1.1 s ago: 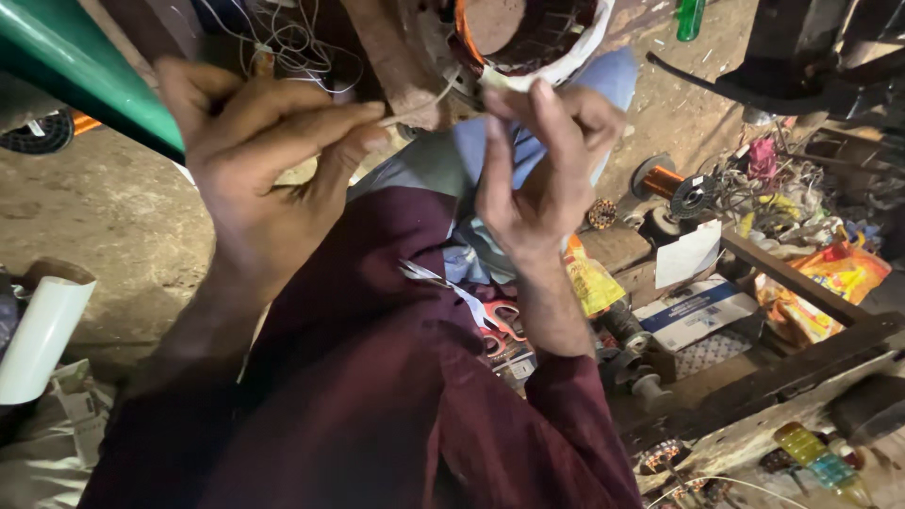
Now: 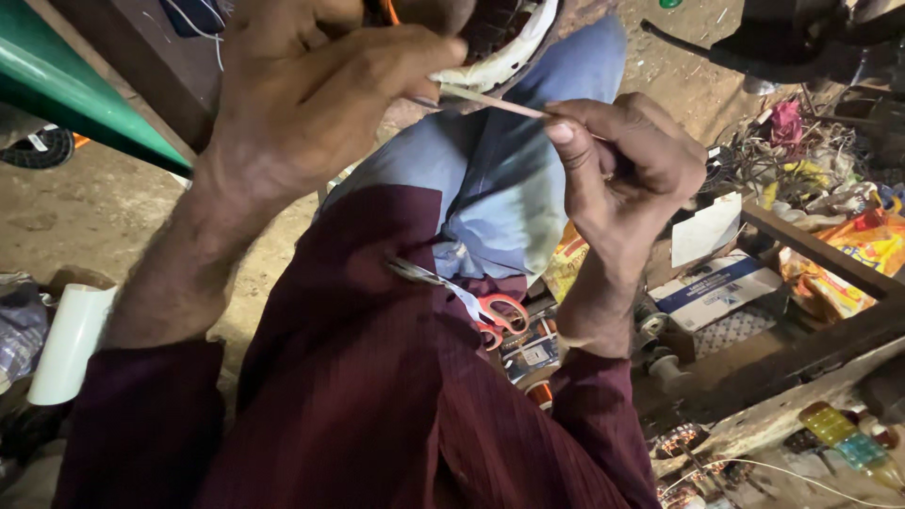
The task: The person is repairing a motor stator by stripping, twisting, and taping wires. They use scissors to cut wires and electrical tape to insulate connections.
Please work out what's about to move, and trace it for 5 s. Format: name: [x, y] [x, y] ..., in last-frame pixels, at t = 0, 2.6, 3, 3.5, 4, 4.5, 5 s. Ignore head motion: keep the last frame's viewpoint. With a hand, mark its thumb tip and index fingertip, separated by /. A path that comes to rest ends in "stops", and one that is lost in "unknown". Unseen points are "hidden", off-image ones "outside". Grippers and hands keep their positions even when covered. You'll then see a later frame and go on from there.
cream insulating sleeve: [502, 103] [485, 75] [485, 75] [481, 73] [477, 81] [524, 91] [518, 121]
red lead wire: hidden [505, 113] [505, 113] [529, 109] [548, 105] [563, 102] [570, 113]
left hand: [424, 86]/[450, 51] [376, 141]/[381, 115] [350, 101]/[343, 88] [368, 107]/[360, 99] [380, 110]/[382, 90] [454, 92]/[487, 52] [467, 107]/[496, 76]
right hand: [555, 119]/[568, 104] outside [637, 138]/[643, 125] [482, 80]/[502, 53] [508, 97]/[517, 89] [534, 131]/[549, 117] [485, 139]/[499, 128]

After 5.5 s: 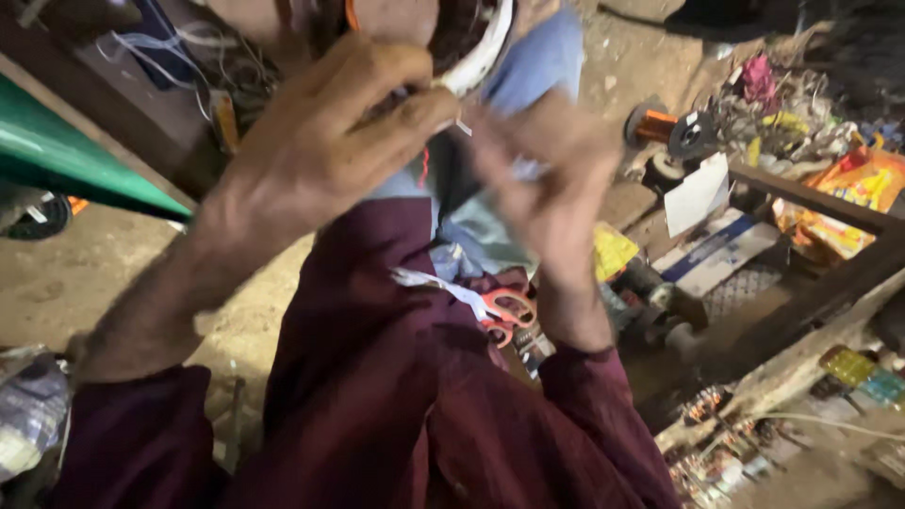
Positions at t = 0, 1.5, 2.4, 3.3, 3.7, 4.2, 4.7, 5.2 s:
red lead wire: [424, 167] [394, 179] hidden hidden [407, 167] [384, 170] [359, 173] [332, 176]
left hand: [432, 123]/[442, 94] [431, 129]/[446, 104] [421, 124]/[444, 101] [428, 129]/[441, 102] [421, 137]/[436, 113] [386, 152]/[410, 121] [363, 166]/[331, 137] [331, 135]/[322, 134]
right hand: [471, 148]/[483, 133] [460, 145]/[469, 123] [462, 140]/[478, 117] [455, 145]/[460, 121] [459, 143]/[460, 124] [497, 146]/[537, 114] [393, 136]/[435, 105] [392, 147]/[417, 156]

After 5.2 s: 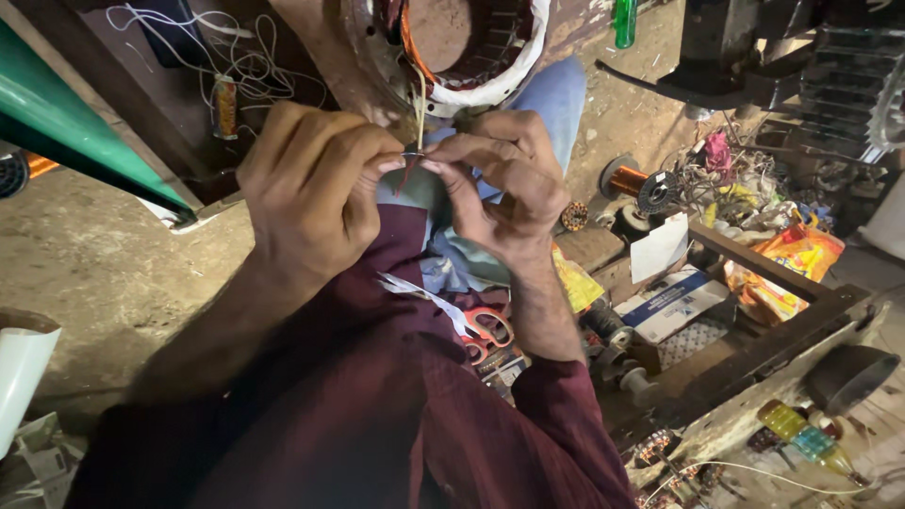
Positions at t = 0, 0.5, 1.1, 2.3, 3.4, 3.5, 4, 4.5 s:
cream insulating sleeve: hidden hidden [282, 142] [382, 126] [474, 156] [476, 155] [483, 133] [465, 111]
left hand: [390, 145]/[383, 144] [400, 168]/[383, 149] [258, 149]/[243, 130] [352, 146]/[331, 130] [451, 139]/[459, 114] [440, 133]/[453, 102] [417, 114]/[447, 57] [440, 130]/[450, 98]
right hand: [438, 164]/[462, 175] [434, 157]/[452, 150] [401, 141]/[388, 112] [417, 120]/[454, 44] [426, 233]/[475, 152] [408, 218]/[470, 149] [483, 168]/[533, 123] [503, 132]/[504, 113]

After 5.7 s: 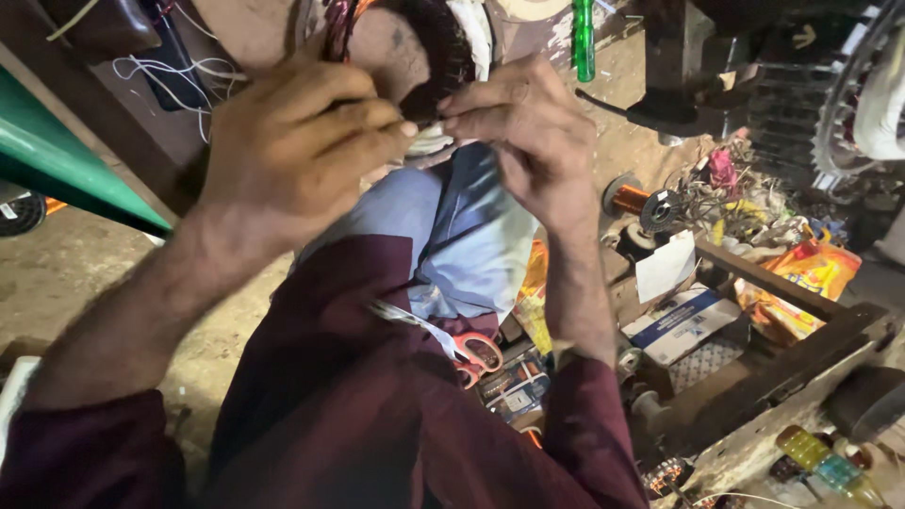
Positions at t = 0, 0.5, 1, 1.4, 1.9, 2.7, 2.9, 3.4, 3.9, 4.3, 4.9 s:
cream insulating sleeve: [428, 143] [342, 121] [283, 116] stops
cream insulating sleeve: [428, 133] [349, 117] [368, 163] [368, 163] [368, 163] [368, 163] [368, 163] [368, 163] hidden hidden hidden
short red and black wire pieces: hidden hidden hidden [591, 213] [457, 345] [449, 354] [459, 307] hidden hidden hidden hidden
left hand: [406, 143]/[405, 133] [314, 76]/[325, 73] [272, 172]/[276, 164] [452, 387]/[474, 385] [441, 354]/[438, 339] [438, 347]/[442, 339] [447, 305]/[446, 297] [483, 167]/[491, 162] [438, 152]/[443, 142] [462, 146]/[466, 144] [479, 153]/[478, 149]
right hand: [474, 130]/[454, 128] [394, 181]/[384, 147] [509, 11]/outside [597, 212]/[592, 203] [499, 363]/[503, 348] [447, 362]/[463, 332] [461, 319]/[467, 308] [446, 107]/[448, 89] outside outside [600, 223]/[651, 221]

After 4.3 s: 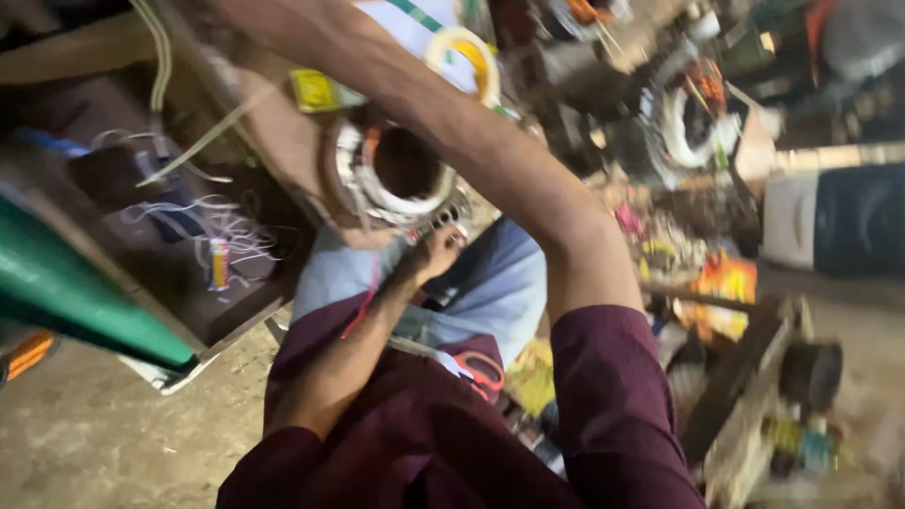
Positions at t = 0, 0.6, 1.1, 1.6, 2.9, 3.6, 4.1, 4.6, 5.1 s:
cream insulating sleeve: hidden [570, 302] [559, 260] [551, 227] [544, 231] [544, 237] [557, 238] [561, 239] [551, 239]
short red and black wire pieces: hidden hidden [505, 236] [528, 239] [522, 247] [520, 255] [523, 282] [537, 252] [531, 242]
left hand: [474, 230]/[475, 228] [481, 234]/[479, 232] [500, 241]/[501, 234] [524, 248]/[523, 242] [520, 256]/[521, 248] [523, 257]/[522, 242] [541, 280]/[546, 260] [537, 262]/[538, 248] [531, 250]/[531, 222]
right hand: [253, 53]/[217, 31] [600, 256]/[637, 243] [537, 238]/[577, 214] [543, 235]/[571, 211] [538, 242]/[557, 212] [528, 248]/[533, 234] [543, 247]/[549, 232] [546, 246]/[553, 234] [534, 244]/[541, 239]

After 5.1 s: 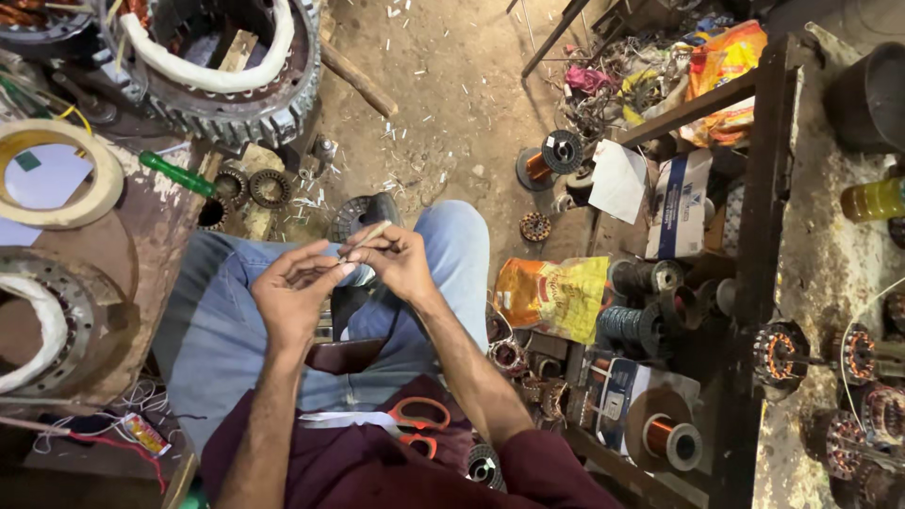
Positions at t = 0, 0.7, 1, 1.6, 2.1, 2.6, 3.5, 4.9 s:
cream insulating sleeve: [371, 236] [375, 247] [376, 242] [363, 258] [372, 252] [362, 252] [347, 250] [324, 278]
short red and black wire pieces: [344, 259] [347, 262] [345, 264] [335, 273] [348, 263] [339, 266] [362, 238] [337, 259]
left hand: [344, 270]/[321, 242] [340, 276]/[336, 262] [341, 275]/[327, 264] [333, 282]/[264, 234] [339, 279]/[336, 264] [335, 278]/[325, 268] [331, 269]/[329, 256] [341, 271]/[336, 260]
right hand: [355, 255]/[357, 245] [361, 254]/[361, 248] [357, 255]/[359, 248] [344, 269]/[342, 262] [362, 257]/[364, 251] [347, 262]/[347, 256] [369, 236]/[365, 226] [422, 432]/[416, 407]

